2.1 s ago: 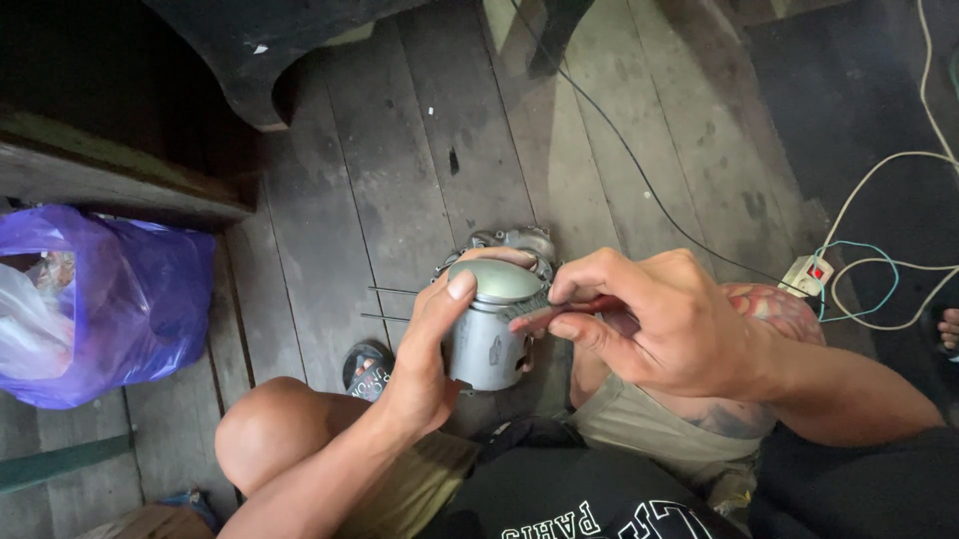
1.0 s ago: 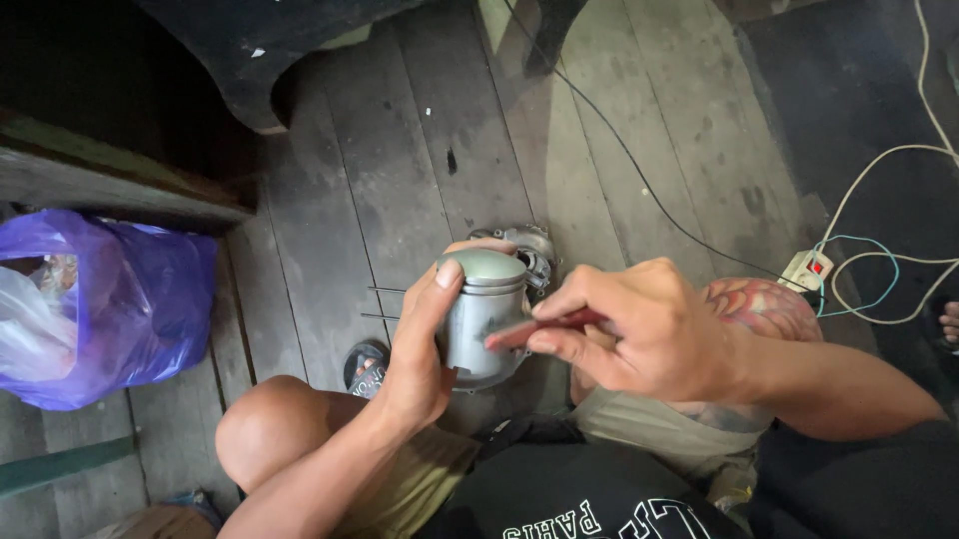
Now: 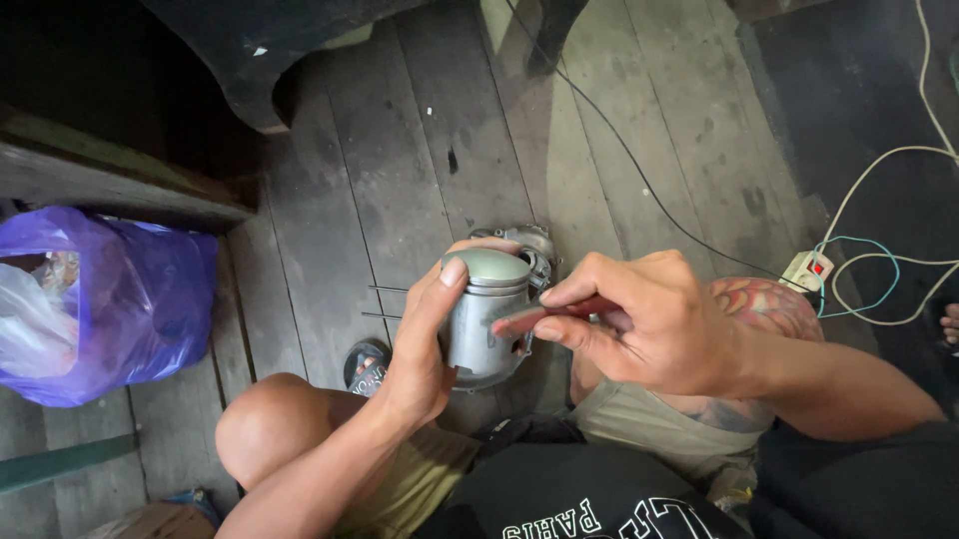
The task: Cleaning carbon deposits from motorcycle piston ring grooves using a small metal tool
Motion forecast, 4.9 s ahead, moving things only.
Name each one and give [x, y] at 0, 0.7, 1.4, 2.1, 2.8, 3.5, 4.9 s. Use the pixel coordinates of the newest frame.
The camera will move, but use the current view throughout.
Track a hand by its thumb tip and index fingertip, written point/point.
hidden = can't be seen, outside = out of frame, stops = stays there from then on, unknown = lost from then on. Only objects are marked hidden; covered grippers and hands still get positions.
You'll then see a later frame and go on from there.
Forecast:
silver motorcycle piston: [487, 311] [489, 319] [489, 320] [485, 313] [484, 311] [486, 315] [486, 289]
small red-handled wire brush: [554, 313] [574, 280] [573, 280] [563, 296] [557, 306] [561, 303] [583, 284]
left hand: [460, 266]/[518, 257] [466, 275]/[522, 264] [466, 273]/[522, 262] [454, 272]/[510, 256] [452, 270]/[508, 251] [459, 280]/[508, 252] [455, 291]/[486, 221]
right hand: [545, 326]/[561, 308] [563, 293]/[573, 270] [561, 294]/[573, 272] [550, 311]/[561, 288] [548, 320]/[560, 301] [551, 317]/[558, 297] [570, 300]/[577, 281]

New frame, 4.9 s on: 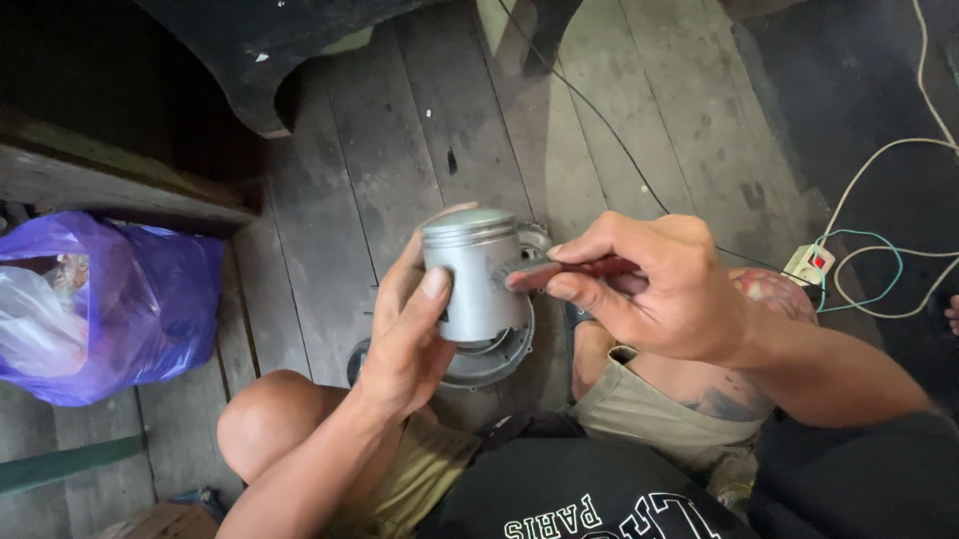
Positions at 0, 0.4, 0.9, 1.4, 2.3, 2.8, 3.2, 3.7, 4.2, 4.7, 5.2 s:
silver motorcycle piston: [475, 277] [476, 281] [463, 280] [464, 281] [498, 283] [483, 276] [492, 276] [454, 208] [461, 260] [464, 286] [456, 289]
small red-handled wire brush: [569, 271] [572, 271] [563, 275] [565, 276] [557, 294] [569, 266] [567, 261] [569, 183] [518, 258] [551, 278] [531, 300]
left hand: [443, 277]/[477, 213] [442, 284]/[487, 254] [433, 278]/[484, 241] [438, 284]/[484, 222] [539, 319]/[492, 224] [527, 300]/[484, 224] [537, 301]/[494, 224] [468, 231]/[448, 124] [458, 264]/[480, 251] [480, 300]/[478, 228] [461, 299]/[464, 224]
right hand: [556, 287]/[564, 268] [556, 287]/[564, 271] [548, 290]/[556, 274] [548, 291]/[555, 271] [539, 309]/[526, 231] [546, 275]/[548, 224] [543, 266]/[565, 250] [544, 187]/[573, 156] [515, 266]/[507, 238] [538, 287]/[525, 230] [534, 310]/[519, 291]

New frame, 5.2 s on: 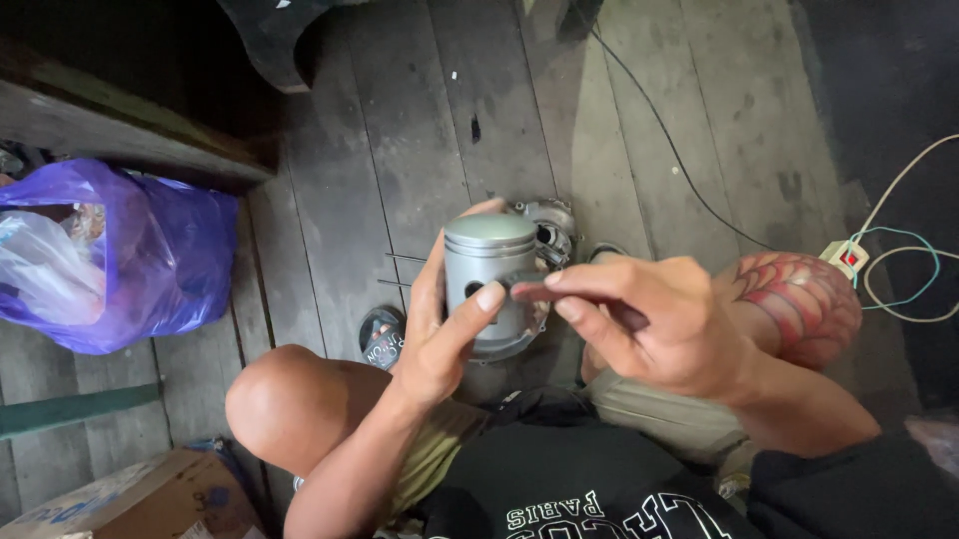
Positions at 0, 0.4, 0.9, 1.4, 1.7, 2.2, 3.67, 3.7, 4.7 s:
silver motorcycle piston: [489, 279] [494, 281] [498, 282] [510, 279] [519, 268] [500, 284] [519, 265] [522, 265] [527, 265]
small red-handled wire brush: [566, 295] [588, 270] [581, 279] [578, 283] [570, 291] [589, 290] [580, 271] stops
left hand: [496, 291]/[499, 208] [512, 300]/[504, 209] [517, 302]/[508, 212] [553, 304]/[504, 209] [540, 294]/[501, 206] [524, 327]/[529, 229] [544, 294]/[492, 199] [546, 294]/[493, 201] [559, 291]/[506, 197]
right hand: [568, 305]/[555, 285] [579, 279]/[573, 249] [577, 295]/[564, 264] [568, 294]/[556, 262] [555, 301]/[544, 229] [570, 301]/[547, 250] [563, 277]/[539, 220] [563, 278]/[537, 219] [564, 269]/[533, 221]

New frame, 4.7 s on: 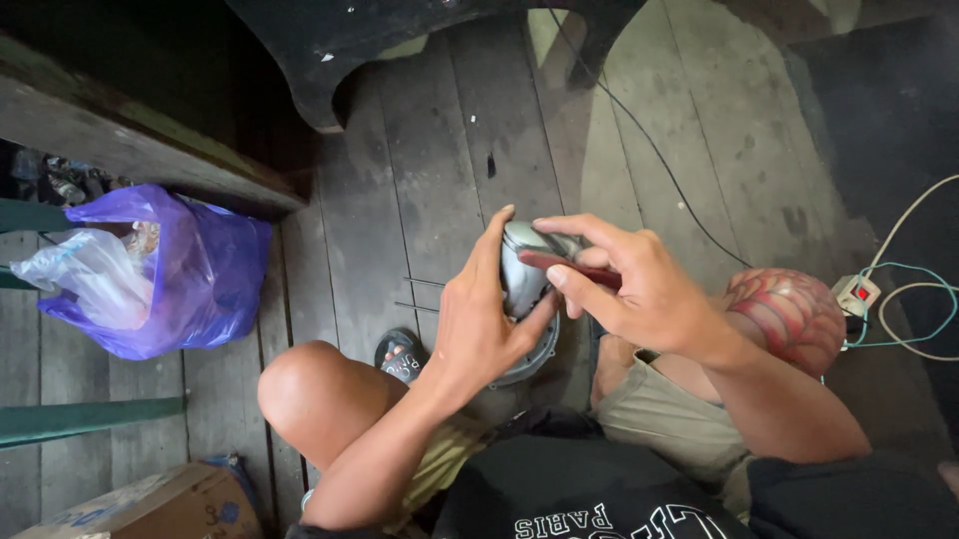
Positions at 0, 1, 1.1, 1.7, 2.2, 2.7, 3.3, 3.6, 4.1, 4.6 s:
silver motorcycle piston: [526, 269] [486, 252] [486, 253] [500, 258] [514, 268] [516, 278] [509, 276] [504, 274] [520, 269] [526, 273]
left hand: [555, 294]/[508, 209] [502, 263]/[484, 212] [501, 268]/[487, 217] [506, 277]/[510, 221] [536, 285]/[496, 226] [545, 294]/[552, 270] [528, 288]/[540, 255] [527, 289]/[539, 257] [545, 291]/[502, 204] [555, 297]/[517, 216]
right hand: [558, 271]/[531, 229] [562, 266]/[569, 248] [562, 265]/[567, 246] [563, 263]/[551, 225] [562, 256]/[539, 224] [564, 264]/[540, 234] [561, 277]/[535, 235] [566, 276]/[534, 233] [562, 274]/[539, 227] [570, 273]/[548, 234]

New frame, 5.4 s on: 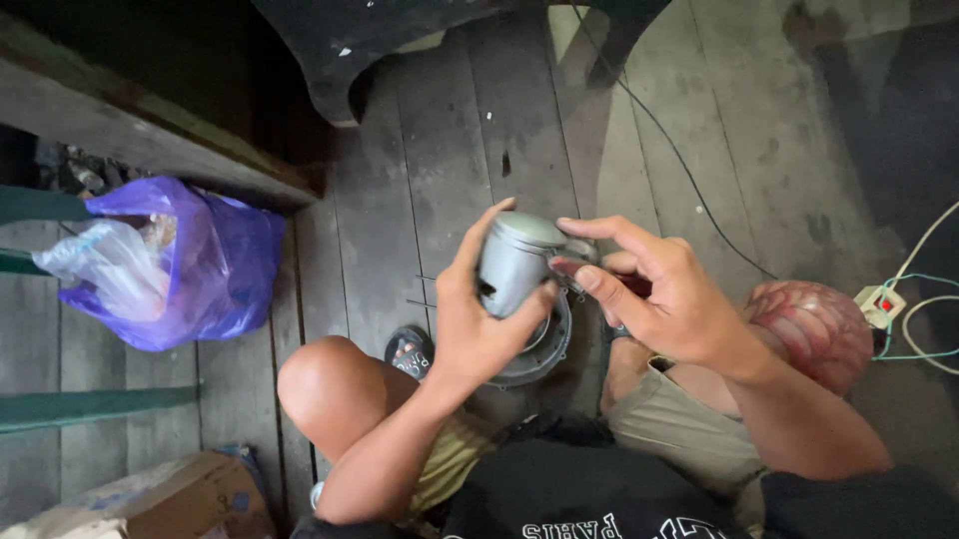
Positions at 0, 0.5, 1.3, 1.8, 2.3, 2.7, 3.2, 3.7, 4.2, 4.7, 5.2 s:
silver motorcycle piston: [517, 264] [545, 281] [506, 272] [518, 275] [509, 274] [518, 284] [516, 281] [519, 283] [530, 296] [529, 293] [530, 285]
small red-handled wire brush: [599, 275] [593, 285] [599, 274] [590, 279] [575, 298] [592, 290] [593, 290] [576, 305] [592, 301] [603, 293] [593, 288]
left hand: [551, 292]/[511, 208] [574, 304]/[532, 219] [536, 290]/[496, 206] [533, 285]/[542, 228] [513, 288]/[521, 220] [511, 298]/[547, 235] [510, 287]/[517, 262] [505, 286]/[534, 262] [525, 286]/[554, 247] [521, 277]/[549, 250] [520, 258]/[550, 233]
right hand: [588, 271]/[560, 233] [579, 283]/[556, 243] [580, 278]/[567, 222] [573, 280]/[577, 269] [555, 300]/[563, 291] [565, 293]/[577, 285] [566, 287]/[576, 280] [555, 310]/[566, 297] [564, 309]/[575, 295] [579, 292]/[587, 284] [567, 301]/[575, 279]

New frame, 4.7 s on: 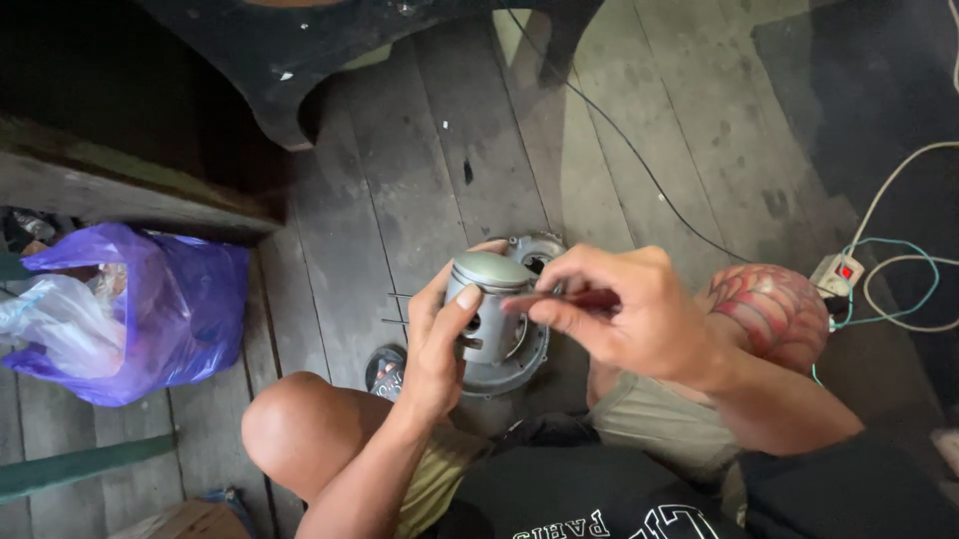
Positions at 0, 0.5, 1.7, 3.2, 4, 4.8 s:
silver motorcycle piston: [487, 307] [487, 299] [483, 292] [476, 295] [493, 296] [474, 280]
left hand: [476, 293]/[504, 260] [472, 274]/[504, 243] [482, 284]/[497, 234] [521, 319]/[480, 231] [534, 326]/[502, 236] [462, 288]/[468, 233]
right hand: [534, 303]/[541, 294] [525, 313]/[530, 289] [531, 295]/[543, 277] [523, 304]/[526, 256] [530, 309]/[526, 262] [526, 292]/[519, 250]

